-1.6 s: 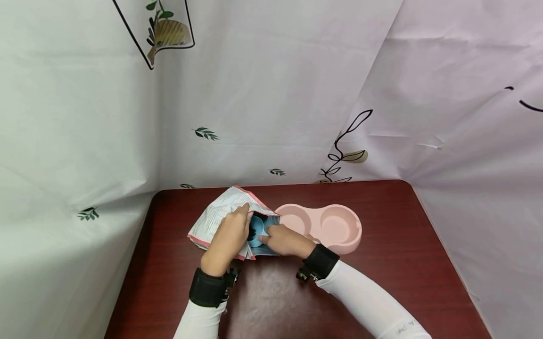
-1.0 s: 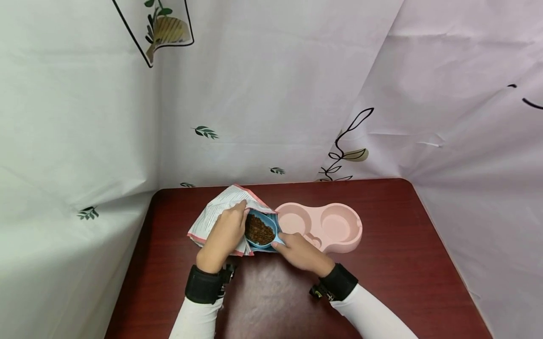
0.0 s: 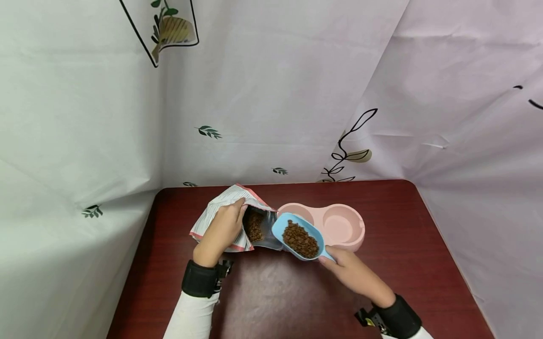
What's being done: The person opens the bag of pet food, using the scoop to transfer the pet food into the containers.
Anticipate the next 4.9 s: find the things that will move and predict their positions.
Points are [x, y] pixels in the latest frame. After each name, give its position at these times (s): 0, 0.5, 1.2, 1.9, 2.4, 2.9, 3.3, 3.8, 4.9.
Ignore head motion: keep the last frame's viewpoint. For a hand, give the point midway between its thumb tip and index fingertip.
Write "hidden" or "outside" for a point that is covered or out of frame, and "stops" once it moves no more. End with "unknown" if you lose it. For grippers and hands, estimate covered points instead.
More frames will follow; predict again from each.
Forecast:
light blue plastic scoop: [300, 237] [326, 241] [324, 236] [321, 225] [324, 221] [308, 220] [291, 236] [278, 237] [264, 233]
right hand: [316, 255] [346, 259] [347, 249] [342, 238] [344, 234] [333, 236] [319, 249] [305, 250] [270, 242]

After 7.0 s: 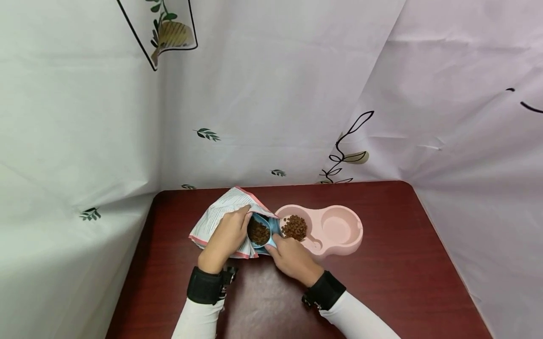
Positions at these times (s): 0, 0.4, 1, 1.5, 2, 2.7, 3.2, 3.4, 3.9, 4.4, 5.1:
light blue plastic scoop: [260, 233] [265, 234] [267, 236] [274, 239] [266, 237] [263, 237] [261, 236] [263, 234] [267, 235] [270, 237] [325, 233]
right hand: [270, 249] [280, 254] [282, 256] [292, 254] [280, 252] [274, 253] [273, 250] [277, 253] [280, 254] [286, 256] [346, 254]

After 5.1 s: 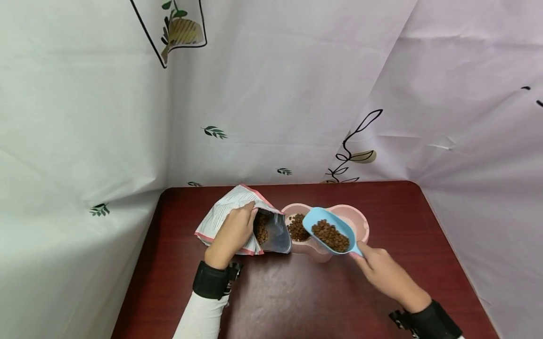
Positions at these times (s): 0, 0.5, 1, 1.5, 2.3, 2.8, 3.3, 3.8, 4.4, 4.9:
light blue plastic scoop: [331, 233] [360, 228] [366, 231] [366, 230] [368, 226] [365, 220] [392, 211] [400, 224] [395, 226] [395, 229]
right hand: [352, 254] [382, 248] [389, 247] [388, 241] [393, 237] [390, 235] [404, 239] [404, 245] [398, 254] [395, 255]

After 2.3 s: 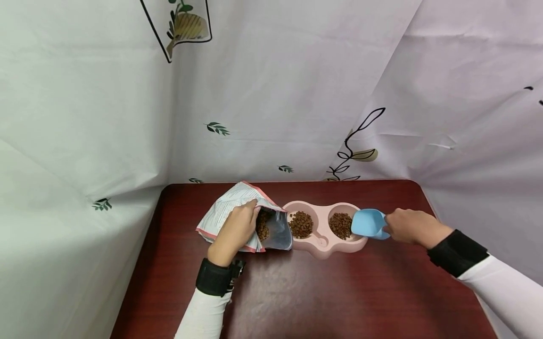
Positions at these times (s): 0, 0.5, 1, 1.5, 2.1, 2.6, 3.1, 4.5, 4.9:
light blue plastic scoop: [369, 224] [365, 218] [393, 210] [400, 222] [395, 225] [395, 228] [397, 229] [403, 229] [403, 229]
right hand: [393, 235] [390, 233] [403, 237] [404, 243] [397, 252] [394, 253] [398, 253] [358, 241] [296, 227]

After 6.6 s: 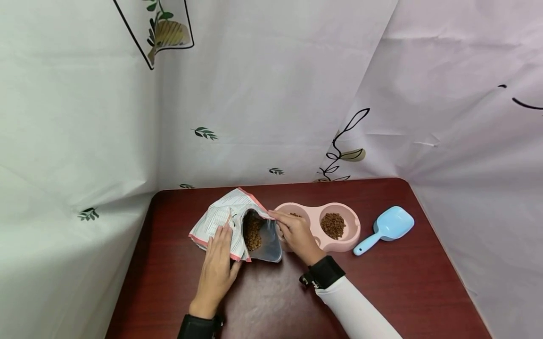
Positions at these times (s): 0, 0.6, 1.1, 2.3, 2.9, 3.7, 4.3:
white and red pet food bag: [237, 226] [237, 227] [240, 236] [239, 253] [253, 254] [270, 244] [269, 243]
left hand: [235, 247] [233, 248] [232, 256] [214, 268] [220, 246] [238, 226] [235, 217]
right hand: [273, 218] [276, 218] [279, 219] [274, 243] [294, 250] [305, 226] [299, 217]

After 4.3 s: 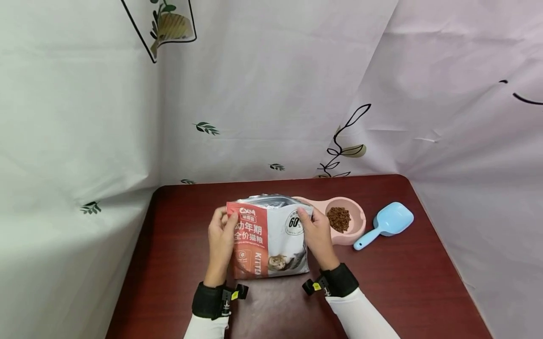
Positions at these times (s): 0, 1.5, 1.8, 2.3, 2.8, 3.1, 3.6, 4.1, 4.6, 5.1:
left hand: [237, 212] [236, 203] [235, 204] [250, 204] [251, 204] [259, 202] [260, 206] [265, 205] [267, 206] [271, 208]
right hand: [299, 211] [306, 209] [308, 208] [308, 209] [310, 207] [308, 207] [302, 205] [302, 206] [300, 204] [296, 208]

